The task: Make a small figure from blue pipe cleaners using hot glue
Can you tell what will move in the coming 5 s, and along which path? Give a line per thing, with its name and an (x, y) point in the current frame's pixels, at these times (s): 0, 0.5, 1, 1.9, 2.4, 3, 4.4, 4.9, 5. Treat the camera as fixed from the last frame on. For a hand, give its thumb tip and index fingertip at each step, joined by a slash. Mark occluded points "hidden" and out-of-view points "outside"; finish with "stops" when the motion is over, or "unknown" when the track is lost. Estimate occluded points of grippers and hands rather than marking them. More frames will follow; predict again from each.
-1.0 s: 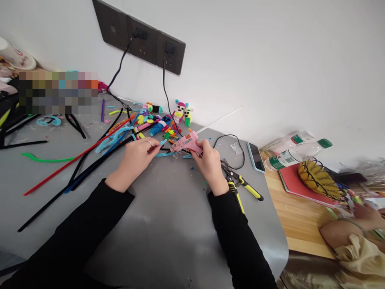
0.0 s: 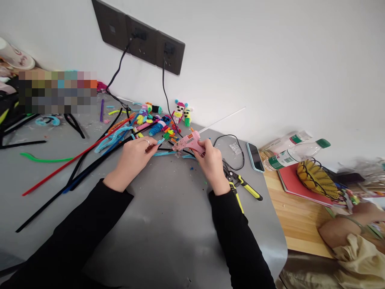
pink hot glue gun: (191, 140) (192, 140) (194, 140) (196, 141) (201, 140) (215, 140) (212, 144) stops
light blue pipe cleaner piece: (165, 153) (165, 153) (165, 153) (165, 153) (165, 153) (165, 153) (176, 161) (178, 158) (178, 158)
left hand: (156, 144)/(157, 148) (156, 144)/(156, 148) (157, 143)/(157, 148) (155, 144)/(156, 147) (155, 144)/(156, 148) (158, 145)/(158, 146) (162, 149)/(163, 149) (166, 150)/(163, 147) (166, 151)/(164, 150)
right hand: (194, 149)/(198, 146) (195, 149)/(199, 146) (196, 149)/(200, 147) (199, 151)/(201, 148) (203, 150)/(208, 145) (212, 146)/(217, 145) (176, 158)/(169, 154) stops

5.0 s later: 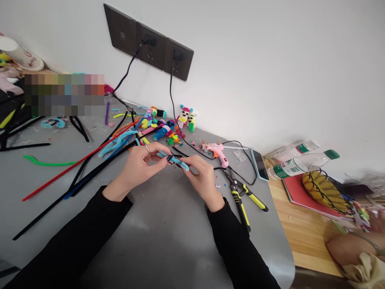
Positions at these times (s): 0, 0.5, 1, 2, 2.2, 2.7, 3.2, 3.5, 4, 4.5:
light blue pipe cleaner piece: (167, 156) (169, 155) (172, 161) (179, 173) (179, 173) (174, 170) (171, 171) (170, 172) (168, 174) (166, 175)
light blue pipe cleaner piece: (183, 165) (178, 170) (171, 172) (178, 175) (178, 176) (172, 174) (169, 175) (168, 175) hidden hidden
left hand: (171, 158)/(169, 157) (169, 152)/(166, 153) (170, 156)/(172, 160) (177, 165)/(188, 173) (177, 167)/(187, 172) (173, 165)/(174, 167) (168, 165)/(170, 168) (163, 170)/(166, 172) (157, 171)/(161, 174) (156, 172)/(158, 175)
right hand: (183, 164)/(176, 162) (181, 165)/(177, 161) (194, 159)/(187, 156) (187, 170)/(182, 170) (184, 171)/(181, 173) (183, 172)/(179, 174) (181, 173)/(178, 176) (179, 173)/(175, 177) (182, 177)/(173, 175) (179, 184)/(170, 178)

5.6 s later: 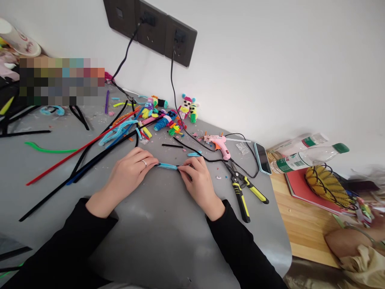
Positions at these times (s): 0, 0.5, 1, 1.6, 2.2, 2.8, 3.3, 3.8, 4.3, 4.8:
left hand: (156, 161)/(158, 163) (155, 160)/(158, 163) (154, 161)/(158, 164) (155, 161)/(158, 165) (154, 171)/(167, 164) (162, 166)/(169, 169) (164, 166)/(169, 167) (160, 164)/(168, 166) (161, 171)/(168, 170) (162, 171)/(168, 170)

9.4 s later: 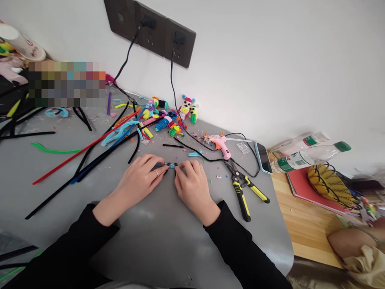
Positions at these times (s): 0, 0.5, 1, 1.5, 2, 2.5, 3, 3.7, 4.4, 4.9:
left hand: (163, 170)/(169, 168) (163, 170)/(169, 168) (163, 170)/(169, 167) (164, 170)/(169, 167) (160, 167)/(169, 162) (160, 166)/(164, 166) (166, 162)/(167, 163) (171, 157)/(168, 158) (169, 163)/(170, 165) (172, 163)/(168, 153)
right hand: (177, 171)/(174, 170) (176, 173)/(174, 172) (176, 173)/(173, 166) (175, 173)/(173, 168) (178, 168)/(174, 167) (175, 168)/(171, 162) (179, 168)/(173, 167) (184, 164)/(179, 165) (180, 168)/(176, 166) (181, 168)/(177, 168)

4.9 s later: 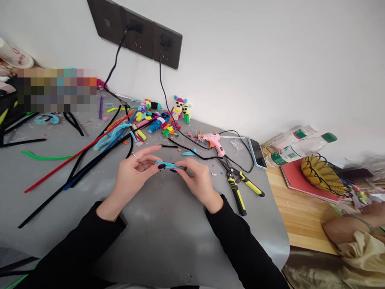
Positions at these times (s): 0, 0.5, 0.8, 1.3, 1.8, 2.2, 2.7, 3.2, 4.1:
light blue pipe cleaner piece: (170, 165) (172, 163) (184, 152) (172, 158) (146, 159) (143, 164) (157, 169) (173, 175) (162, 179)
yellow and black pliers: (235, 177) (235, 177) (235, 177) (235, 177) (235, 180) (237, 185) (219, 209) (197, 204) (189, 209)
left hand: (165, 163)/(162, 154) (161, 165)/(163, 161) (122, 138)/(118, 123) (174, 155)/(174, 155) (155, 159)/(156, 163) (149, 162)/(155, 165) (171, 168)/(176, 170) (172, 178)/(169, 176) (169, 179)/(170, 179)
right hand: (175, 167)/(171, 168) (178, 164)/(174, 165) (189, 157)/(185, 156) (183, 172)/(185, 161) (238, 193)/(244, 181) (245, 199)/(247, 193) (205, 218)/(204, 209) (190, 219)/(195, 212) (183, 224)/(188, 216)

